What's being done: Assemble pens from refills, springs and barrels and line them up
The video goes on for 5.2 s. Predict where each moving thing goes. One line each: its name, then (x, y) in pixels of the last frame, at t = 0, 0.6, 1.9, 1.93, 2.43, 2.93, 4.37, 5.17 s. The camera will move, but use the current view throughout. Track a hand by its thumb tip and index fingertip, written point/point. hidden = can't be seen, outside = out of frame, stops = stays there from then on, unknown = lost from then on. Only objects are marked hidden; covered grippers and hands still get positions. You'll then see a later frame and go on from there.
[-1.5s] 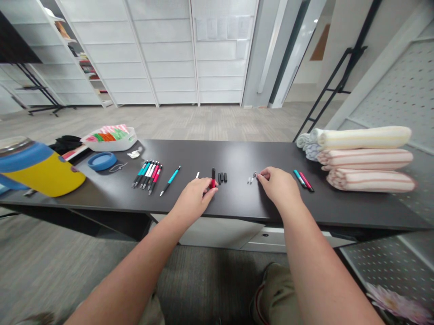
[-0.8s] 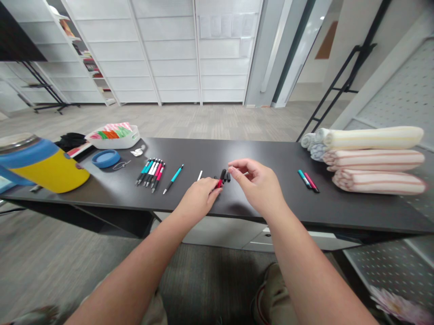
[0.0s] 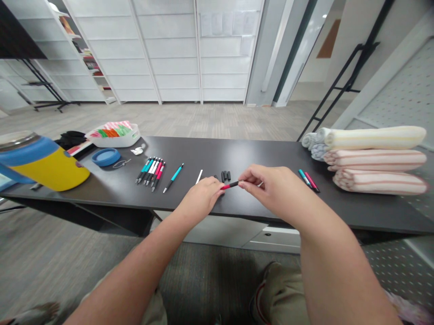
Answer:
red pen with black grip: (227, 186) (228, 188) (230, 186) (230, 186) (228, 181) (219, 177) stops
left hand: (223, 191)/(227, 191) (224, 192)/(227, 192) (222, 190)/(223, 188) (221, 189)/(223, 188) (215, 180)/(213, 177) (204, 170)/(201, 167) (207, 172)/(201, 170) (206, 173)/(202, 169)
right hand: (243, 184)/(241, 185) (243, 186)/(244, 188) (243, 181)/(251, 201) (244, 180)/(251, 200) (244, 175)/(245, 197) (236, 175)/(231, 195) unknown

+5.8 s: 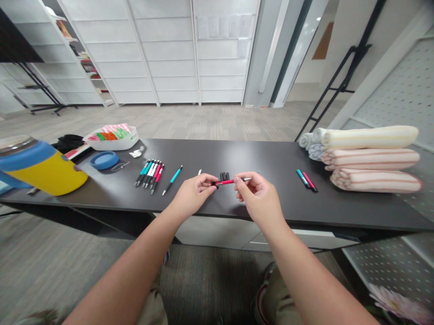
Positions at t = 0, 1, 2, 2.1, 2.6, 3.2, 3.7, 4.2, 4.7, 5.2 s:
red pen with black grip: (229, 181) (246, 183) (232, 177) (224, 179) (206, 177) (181, 175) (177, 176) (174, 174) stops
small silver pen tip: (249, 179) (270, 168) hidden hidden hidden hidden hidden hidden hidden hidden
left hand: (217, 188)/(219, 183) (215, 188)/(218, 187) (214, 184)/(213, 175) (212, 180)/(212, 174) (207, 174)/(203, 171) (183, 178)/(181, 179) (179, 178)/(178, 178) (173, 177)/(175, 176) (180, 176)/(179, 177) (193, 181)/(191, 185)
right hand: (235, 178)/(234, 179) (259, 167)/(255, 175) (234, 191)/(228, 185) (227, 198)/(217, 190) (217, 205)/(204, 195) (223, 192)/(220, 193) (292, 172)/(293, 170) (298, 178)/(304, 179) (300, 180)/(304, 181) (302, 182)/(306, 180)

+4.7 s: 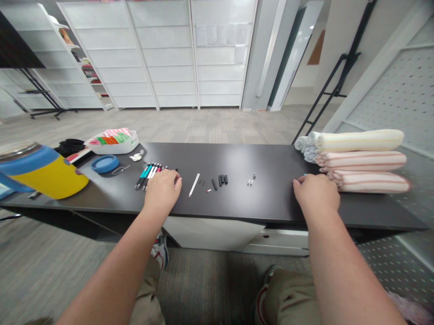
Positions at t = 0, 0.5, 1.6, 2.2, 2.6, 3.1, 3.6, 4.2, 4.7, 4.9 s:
teal and white pen barrels: (298, 177) (298, 178) (241, 186) (225, 189) (228, 184) (229, 188) (228, 190) (271, 171) (259, 178) (260, 178)
white pen refill: (194, 185) (194, 185) (197, 181) (195, 174) (186, 167) (192, 173) (193, 172) (198, 171) stops
left hand: (179, 179)/(179, 180) (192, 184)/(191, 187) (192, 186)/(189, 191) (188, 180)/(189, 180) (189, 170)/(190, 170) (198, 173)/(196, 176) (198, 174)/(194, 173) (198, 180)/(198, 176) (198, 180)/(198, 167) (199, 182)/(205, 178)
right hand: (296, 182)/(300, 183) (298, 184)/(302, 182) (243, 188)/(243, 189) (226, 194)/(227, 192) (229, 188)/(225, 186) (228, 191)/(225, 190) (226, 192)/(223, 191) (260, 175)/(260, 176) (252, 183)/(256, 184) (254, 182)/(257, 185)

